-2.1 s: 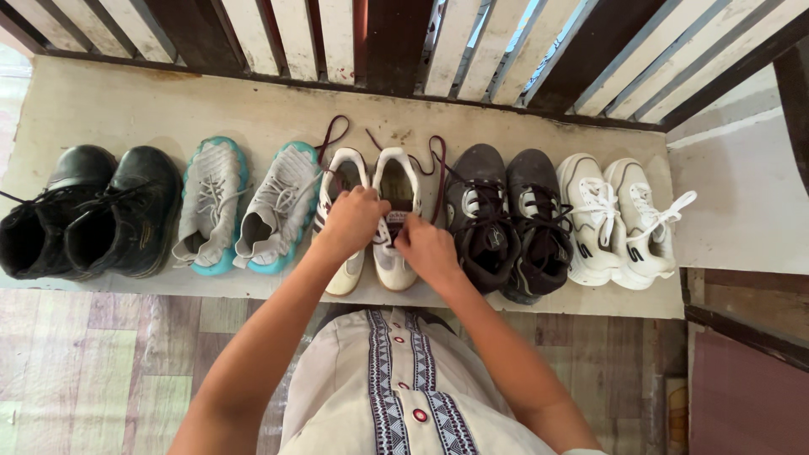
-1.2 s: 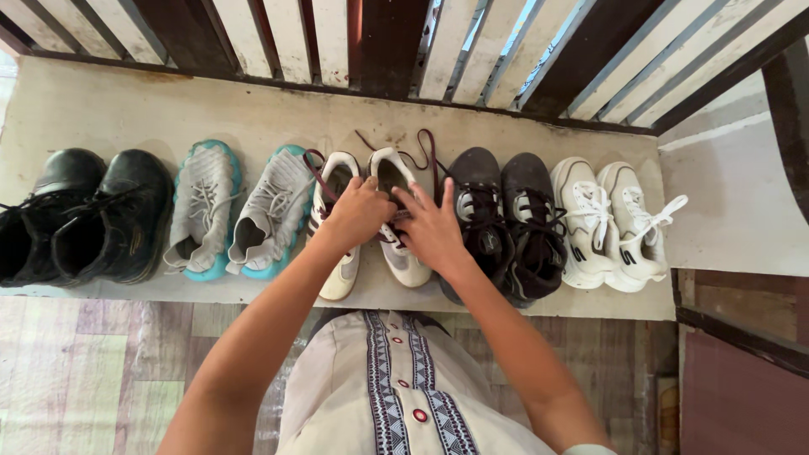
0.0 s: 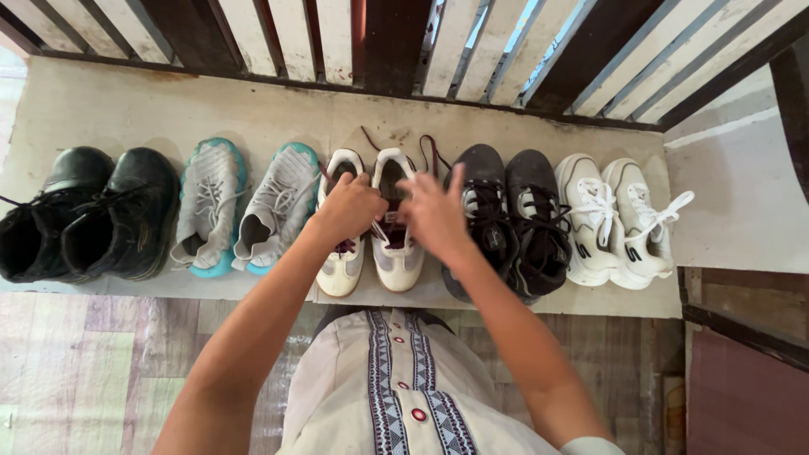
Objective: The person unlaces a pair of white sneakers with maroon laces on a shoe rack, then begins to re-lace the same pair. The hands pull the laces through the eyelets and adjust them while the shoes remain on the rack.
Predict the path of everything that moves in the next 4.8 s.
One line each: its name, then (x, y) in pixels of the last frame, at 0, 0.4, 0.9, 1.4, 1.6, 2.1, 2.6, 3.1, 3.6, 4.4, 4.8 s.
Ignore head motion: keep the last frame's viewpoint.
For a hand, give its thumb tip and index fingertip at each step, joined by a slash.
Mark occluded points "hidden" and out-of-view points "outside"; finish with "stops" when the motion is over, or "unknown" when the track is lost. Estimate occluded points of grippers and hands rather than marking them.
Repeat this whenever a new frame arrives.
maroon shoelace: (430, 164) (428, 163) (429, 172) (426, 172) (426, 170) (429, 171) (428, 169) (424, 172) (423, 173) (380, 221) (375, 225)
left hand: (375, 215)/(374, 219) (378, 217)/(377, 221) (375, 218)/(380, 222) (394, 249)/(389, 236) (399, 234)/(396, 230) (394, 226)/(395, 221) (400, 237)/(402, 232) (372, 201)/(364, 189) (394, 220)/(393, 214) (333, 162)/(326, 149) (367, 196)/(365, 186)
right hand: (412, 219)/(409, 219) (415, 222)/(407, 206) (422, 172)/(426, 169) (404, 225)/(405, 184) (416, 221)/(411, 180) (409, 215)/(409, 182) (413, 213)/(412, 180) (415, 221)/(416, 184) (411, 221)/(412, 184) stops

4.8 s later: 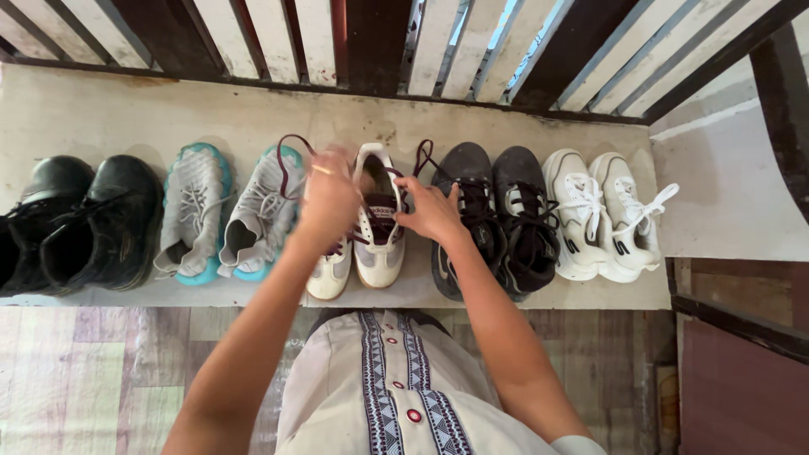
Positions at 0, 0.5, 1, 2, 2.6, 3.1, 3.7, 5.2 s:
maroon shoelace: (363, 225) (393, 208) (378, 216) (373, 182) (380, 229) (341, 71) (389, 219) (373, 211)
left hand: (354, 196)/(352, 186) (380, 223)/(380, 215) (370, 233)/(369, 230) (362, 82)/(371, 74) (373, 225)/(379, 219) (331, 59)/(345, 61) (378, 223)/(382, 222) (352, 208)/(362, 205)
right hand: (397, 219)/(400, 181) (396, 218)/(400, 179) (390, 229)/(401, 176) (352, 227)/(362, 212) (377, 244)/(389, 226) (370, 276)/(366, 261) (395, 232)/(386, 222) (373, 238)/(377, 221)

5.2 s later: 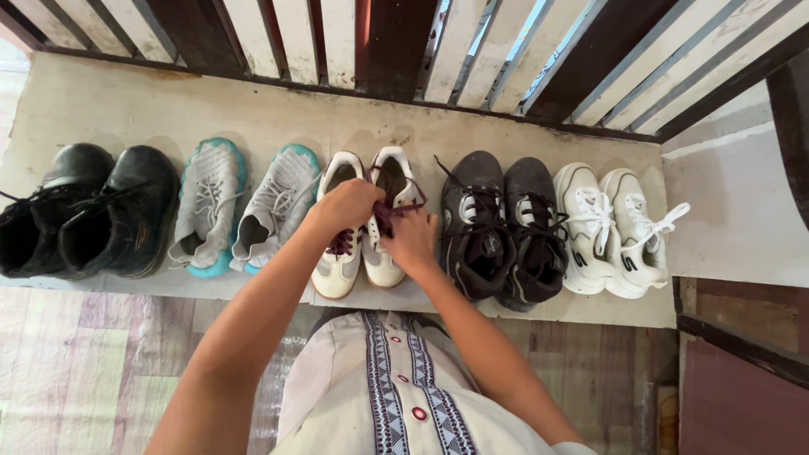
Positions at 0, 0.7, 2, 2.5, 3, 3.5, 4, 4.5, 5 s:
white sneaker with maroon stripes: (388, 219) (397, 223) (397, 223) (397, 223) (397, 220) (409, 153) stops
maroon shoelace: (386, 212) (404, 175) (424, 131) (408, 167) (464, 203) (434, 210) (397, 236) (392, 273) (392, 273)
maroon shoelace: (340, 241) (340, 241) (340, 241) (340, 241) (340, 241) (340, 241) (346, 220) (337, 230) (308, 225)
left hand: (365, 209)/(375, 206) (368, 201)/(379, 193) (400, 148)/(395, 126) (371, 138)/(377, 139) (405, 295)/(418, 258) (405, 228)/(420, 199) (339, 218)/(338, 200) (351, 200)/(349, 198) (337, 165)/(341, 170)
right hand: (384, 239)/(388, 222) (402, 186)/(409, 179) (491, 113)/(454, 119) (413, 194)/(406, 210) (483, 173)/(470, 185) (422, 197)/(419, 186) (393, 248)/(412, 240) (372, 229)/(379, 210) (347, 229)/(354, 209)

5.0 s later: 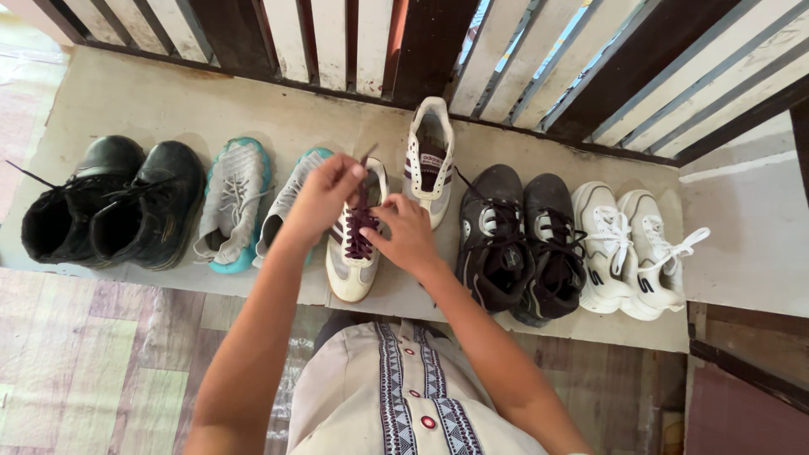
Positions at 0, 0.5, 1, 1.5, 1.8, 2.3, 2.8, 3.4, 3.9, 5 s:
white sneaker with maroon stripes: (356, 231) (360, 232) (364, 228) (359, 232) (360, 235) (365, 240) (364, 240) (373, 237) (362, 236) (362, 229)
maroon shoelace: (360, 225) (364, 232) (370, 234) (362, 233) (366, 244) (368, 240) (367, 246) (376, 245) (364, 237) (363, 234)
left hand: (362, 170)/(364, 175) (367, 220)/(362, 208) (375, 211)/(372, 206) (347, 192)/(342, 194) (379, 216)/(378, 210) (328, 178)/(333, 169) (359, 208)/(356, 208) (353, 205)/(358, 204) (349, 207)/(349, 211) (338, 181)/(336, 177)
right hand: (366, 233)/(374, 213) (413, 182)/(412, 174) (378, 212)/(396, 196) (388, 222)/(397, 205) (387, 223)/(396, 203) (389, 225)/(395, 211) (366, 233)/(370, 226) (363, 226)/(366, 214) (434, 177)/(420, 181) (380, 211)/(398, 203)

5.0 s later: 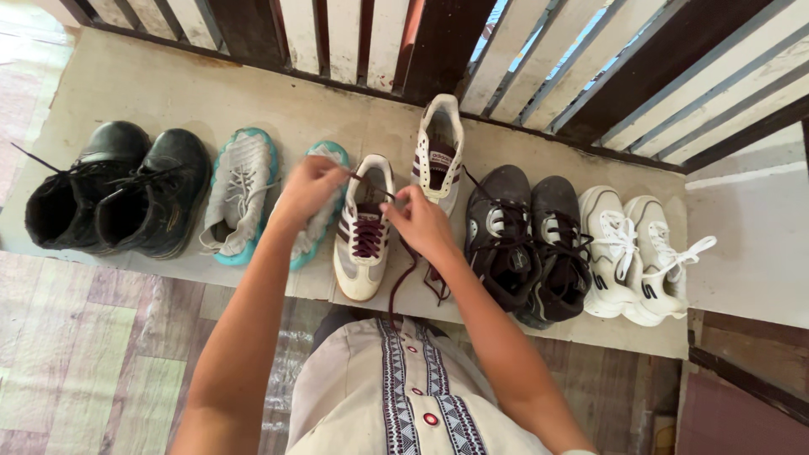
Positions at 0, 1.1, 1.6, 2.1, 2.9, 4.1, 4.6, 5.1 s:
left hand: (343, 178)/(341, 174) (319, 171)/(294, 165) (389, 219)/(378, 219) (386, 218)/(390, 212) (317, 156)/(310, 152) (360, 216)/(356, 215) (356, 217)/(358, 216) (378, 227)/(379, 220)
right hand: (385, 209)/(403, 202) (391, 217)/(411, 178) (394, 215)/(412, 182) (393, 220)/(415, 179) (399, 216)/(407, 186) (379, 218)/(384, 215) (367, 230)/(372, 218) (395, 204)/(405, 187)

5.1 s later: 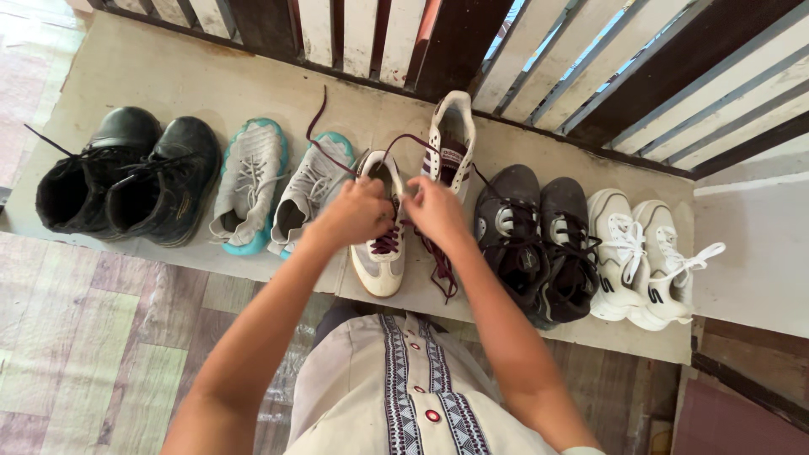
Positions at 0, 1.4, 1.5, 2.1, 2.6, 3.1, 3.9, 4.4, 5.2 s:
maroon shoelace: (384, 236) (375, 238) (374, 231) (370, 227) (372, 220) (373, 218) (376, 215) (378, 221) (366, 226)
left hand: (386, 221)/(386, 215) (384, 223)/(386, 214) (364, 183)/(360, 173) (361, 196)/(354, 181) (359, 194)/(354, 188) (360, 195)/(356, 189) (365, 196)/(358, 186) (364, 199)/(364, 186) (362, 200)/(351, 186)
right hand: (403, 199)/(413, 181) (398, 213)/(404, 195) (398, 213)/(403, 195) (375, 221)/(379, 217) (374, 216)/(376, 215) (374, 220)/(374, 214) (375, 237)/(381, 228) (379, 227)/(379, 218) (368, 218)/(373, 217)

